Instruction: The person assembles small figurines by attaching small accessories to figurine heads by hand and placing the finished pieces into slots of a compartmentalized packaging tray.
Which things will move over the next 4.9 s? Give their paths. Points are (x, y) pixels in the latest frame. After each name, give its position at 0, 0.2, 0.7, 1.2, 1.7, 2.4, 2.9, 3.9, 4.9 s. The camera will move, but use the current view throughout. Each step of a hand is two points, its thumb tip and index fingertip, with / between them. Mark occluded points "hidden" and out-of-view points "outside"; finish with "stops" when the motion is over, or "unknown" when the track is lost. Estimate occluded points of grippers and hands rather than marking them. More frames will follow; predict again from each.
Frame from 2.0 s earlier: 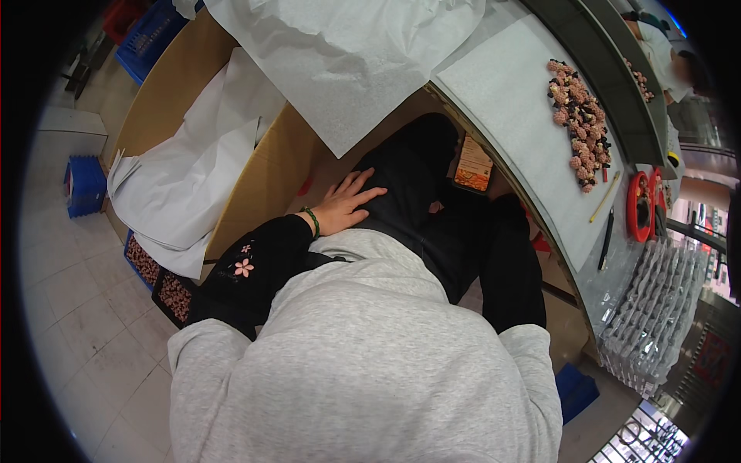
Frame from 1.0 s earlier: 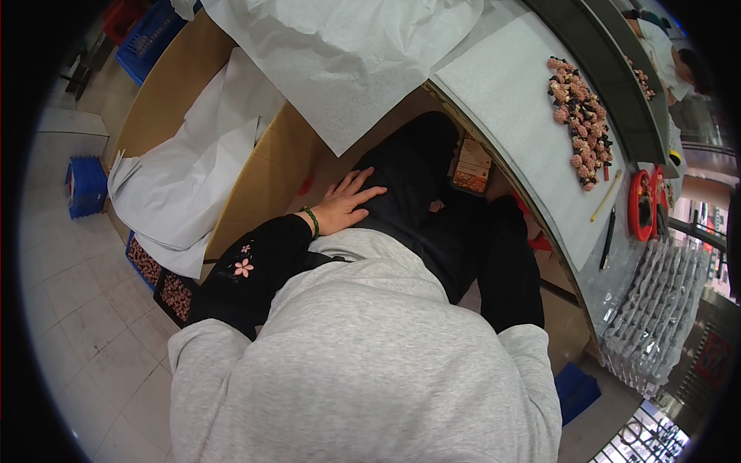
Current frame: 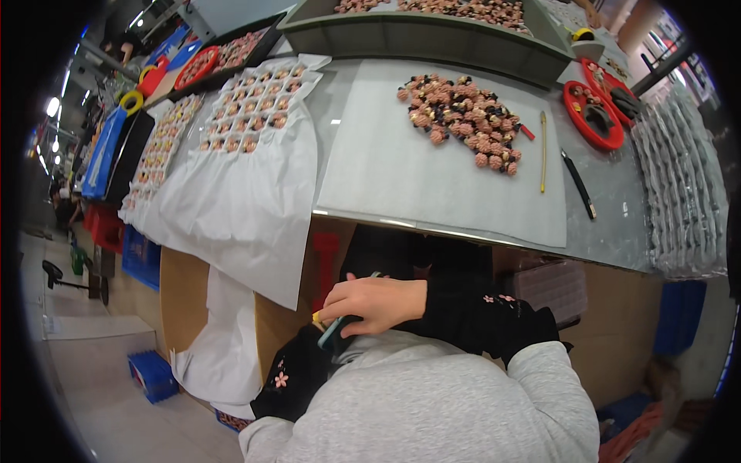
left hand: (349, 288)/(376, 306) (342, 317)/(348, 299) (321, 381)/(324, 379) (321, 382)/(327, 382) (321, 388)/(329, 389) (334, 376)/(340, 375) (339, 377)/(347, 376) (336, 369)/(335, 368) (436, 123)/(436, 104)
right hand: (348, 329)/(328, 321) (400, 269)/(389, 256) (475, 219)/(474, 209) (467, 259)/(468, 251) (464, 256)/(464, 249) (464, 255)/(461, 247) (464, 255)/(461, 247) (465, 252)/(462, 242) (456, 128)/(452, 121)

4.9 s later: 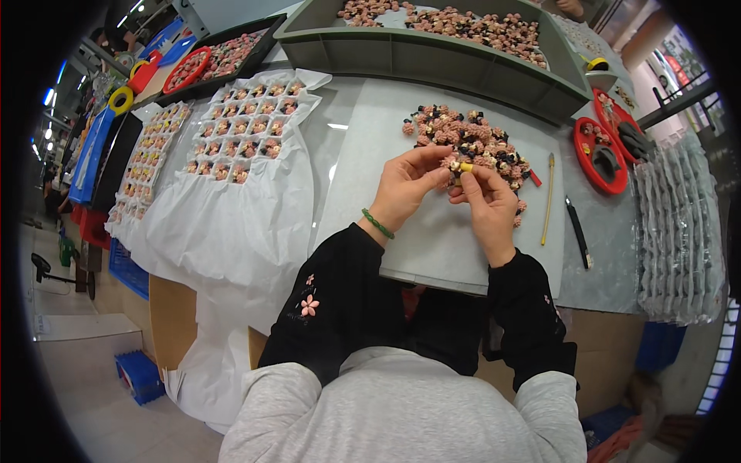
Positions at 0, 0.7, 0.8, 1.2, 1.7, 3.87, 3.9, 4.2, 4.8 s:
pink-haired figurine: (453, 166) (451, 171) (452, 172) (428, 173) (400, 175) (411, 216) (412, 216) (423, 205) hidden
pink-haired figurine: hidden hidden hidden hidden hidden (443, 216) (443, 216) (446, 224) (323, 204)
left hand: (446, 170)/(446, 145) (441, 172)/(448, 149) (442, 172)/(451, 150) (404, 158)/(407, 144) (378, 157)/(378, 140) (434, 215)/(437, 199) (434, 215)/(438, 198) (426, 206)/(429, 193) (335, 215)/(328, 179)
right hand: (466, 176)/(462, 166) (452, 187)/(468, 164) (452, 188)/(469, 164) (463, 185)/(469, 168) (432, 192)/(437, 175) (451, 234)/(467, 208) (452, 233)/(467, 208) (458, 225)/(460, 210) (446, 229)/(438, 227)

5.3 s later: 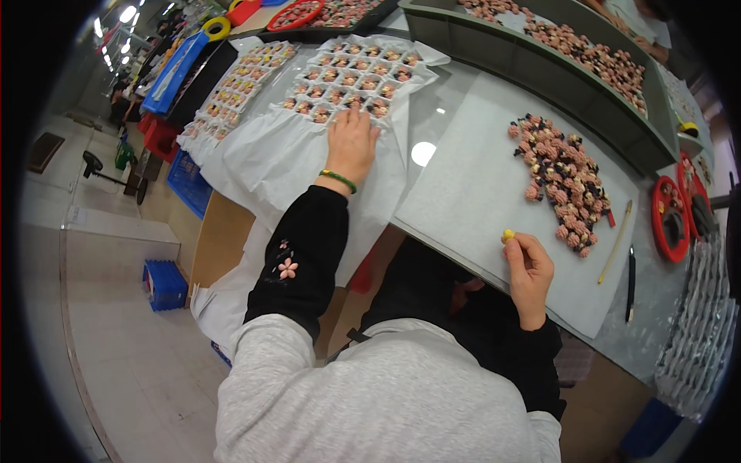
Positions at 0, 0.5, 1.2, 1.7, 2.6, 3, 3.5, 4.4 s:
pink-haired figurine: hidden hidden (517, 205) (516, 227) (481, 222) (489, 223) (500, 223) hidden
pink-haired figurine: hidden hidden hidden hidden (531, 187) (519, 223) (516, 229) (386, 148)
left hand: (376, 135)/(367, 114) (380, 144)/(368, 113) (506, 200)/(511, 205) (507, 213)/(518, 204) (488, 195)/(501, 200) (512, 217)/(520, 215) (507, 226)/(519, 215) (398, 160)/(400, 125)
right hand: (511, 243)/(509, 239) (523, 215)/(531, 197) (523, 219)/(530, 205) (515, 241)/(529, 224) (528, 192)/(537, 183) (516, 236)/(531, 219) (525, 240)/(537, 223) (515, 237)/(509, 229)

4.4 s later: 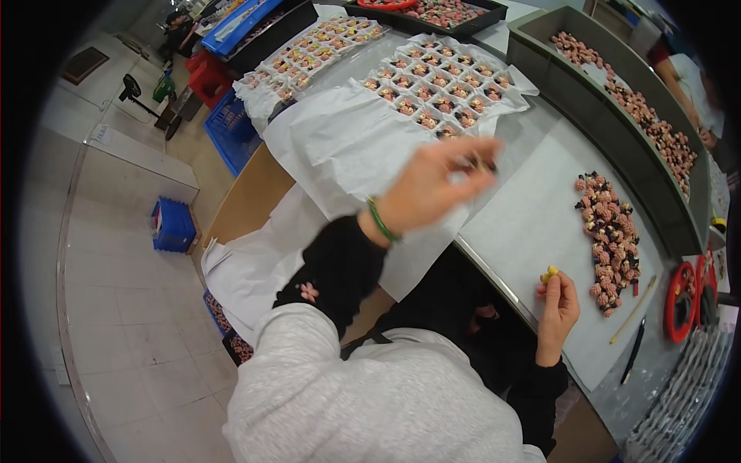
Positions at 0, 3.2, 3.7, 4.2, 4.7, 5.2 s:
pink-haired figurine: hidden hidden hidden hidden (596, 316) (584, 274)
right hand: (557, 281)/(551, 272) (595, 314)/(609, 309) (593, 315)/(606, 312) (602, 306)/(621, 297) (589, 315)/(606, 301) (577, 280)/(591, 272)

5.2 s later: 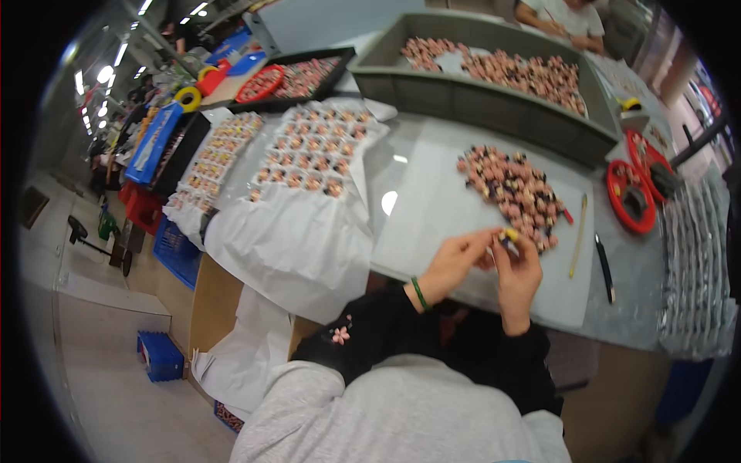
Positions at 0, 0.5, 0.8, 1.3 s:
pink-haired figurine: (502, 238) (494, 247) (487, 251) (481, 251)
right hand: (499, 247)/(509, 233) (498, 262)/(505, 247) (490, 267)/(505, 248) (486, 271)/(500, 254)

